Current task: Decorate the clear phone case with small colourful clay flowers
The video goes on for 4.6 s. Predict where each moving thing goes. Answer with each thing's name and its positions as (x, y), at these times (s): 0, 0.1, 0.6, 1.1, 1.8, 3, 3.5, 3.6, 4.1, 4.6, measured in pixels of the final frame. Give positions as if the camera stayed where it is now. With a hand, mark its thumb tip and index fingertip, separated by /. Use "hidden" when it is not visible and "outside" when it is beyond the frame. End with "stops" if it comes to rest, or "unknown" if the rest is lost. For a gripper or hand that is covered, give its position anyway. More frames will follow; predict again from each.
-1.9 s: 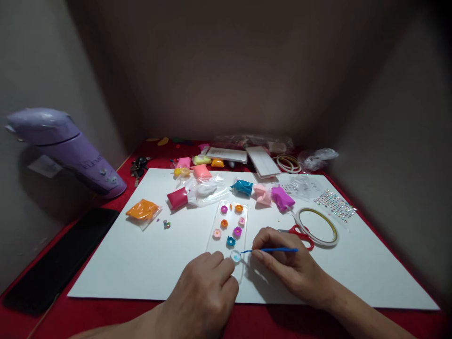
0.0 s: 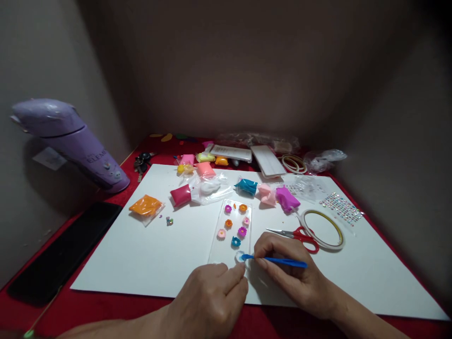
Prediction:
left hand: (243, 289)/(242, 305) (243, 287)/(242, 304) (242, 287)/(242, 304) (243, 288)/(242, 303) (244, 289)/(244, 302) (243, 287)/(249, 295) (242, 286)/(246, 296) stops

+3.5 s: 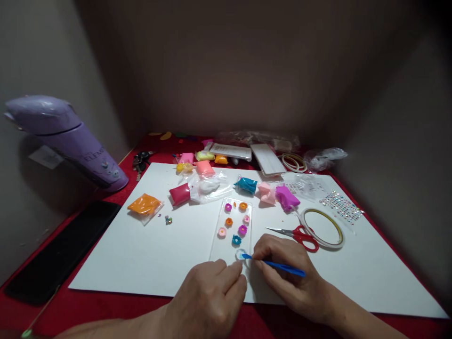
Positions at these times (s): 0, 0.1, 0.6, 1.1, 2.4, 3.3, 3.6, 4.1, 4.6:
blue plastic sculpting tool: (273, 265) (276, 264) (275, 263) (275, 264) (280, 247) (265, 243) stops
right hand: (262, 264)/(262, 267) (263, 263)/(263, 266) (262, 263)/(262, 267) (263, 261)/(262, 265) (264, 247)/(262, 248) (263, 245)/(257, 256) (264, 242)/(260, 253) (265, 243)/(259, 254) (263, 246)/(256, 255)

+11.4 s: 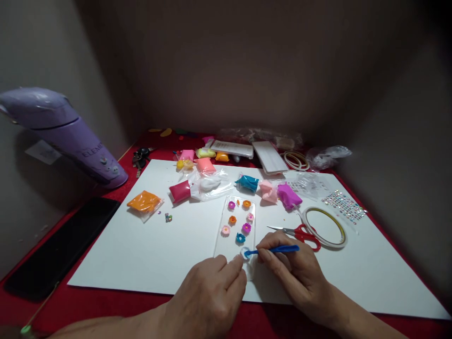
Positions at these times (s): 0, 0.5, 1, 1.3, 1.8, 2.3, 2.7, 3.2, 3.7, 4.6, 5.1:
blue plastic sculpting tool: (272, 250) (270, 250) (270, 249) (273, 248) (272, 249) (271, 249) (281, 247) (275, 253) (271, 251) (270, 253) (277, 245)
right hand: (266, 253)/(261, 257) (265, 253)/(261, 257) (265, 250)/(260, 256) (269, 250)/(263, 254) (267, 251)/(262, 255) (266, 252)/(260, 255) (275, 247)/(271, 253) (268, 253)/(266, 260) (264, 253)/(261, 257) (261, 255)/(259, 260) (269, 245)/(267, 251)

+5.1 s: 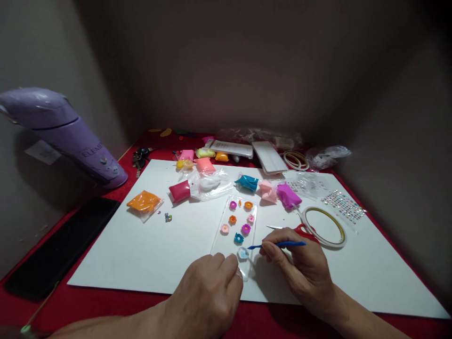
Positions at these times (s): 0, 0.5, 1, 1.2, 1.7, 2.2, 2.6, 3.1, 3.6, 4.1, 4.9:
clear phone case with clay flowers: (235, 233) (235, 233) (236, 236) (236, 236) (236, 236) (238, 246) (233, 233) (225, 223) (221, 223) (219, 224) (215, 215)
blue plastic sculpting tool: (276, 245) (272, 244) (283, 245) (287, 242) (281, 241) (279, 245) (280, 225) (241, 249) stops
red-handled scissors: (299, 231) (299, 231) (299, 231) (299, 231) hidden hidden hidden hidden (298, 241) (291, 240) (266, 277)
left hand: (235, 277)/(238, 287) (233, 277)/(234, 293) (231, 266)/(232, 279) (215, 236)/(222, 225) (221, 230)/(217, 214) (246, 266)/(236, 234) (241, 252)/(232, 219) (232, 239)/(223, 207) (229, 242)/(223, 213) (227, 243)/(220, 212) (220, 234)/(216, 214)
right hand: (268, 244)/(266, 251) (264, 244)/(261, 247) (277, 237)/(273, 255) (278, 230)/(270, 247) (272, 224)/(264, 240) (270, 225)/(262, 241) (273, 222)/(272, 232) (275, 221)/(269, 206) (311, 236)/(309, 245) (306, 244)/(293, 239) (257, 293)/(261, 273)

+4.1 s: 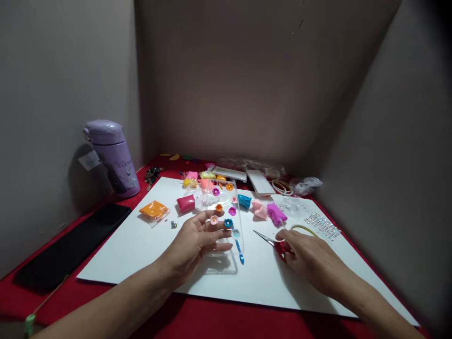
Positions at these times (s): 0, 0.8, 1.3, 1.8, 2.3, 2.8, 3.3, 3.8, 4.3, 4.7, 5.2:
clear phone case with clay flowers: (222, 224) (219, 218) (218, 217) (220, 219) (222, 220) (225, 215) (225, 216) (219, 218) (222, 221) (223, 220) (226, 221)
red-handled scissors: (280, 246) (259, 263) (258, 264) (259, 265) stops
right hand: (293, 251)/(282, 248) (252, 278)/(255, 267) (251, 279)/(257, 270) (249, 277)/(256, 272) (249, 274)/(254, 271) (249, 274)/(255, 271) (248, 275)/(253, 271) (251, 277)/(255, 274) (250, 275)/(255, 274) (249, 278)/(255, 273) (249, 284)/(258, 277)

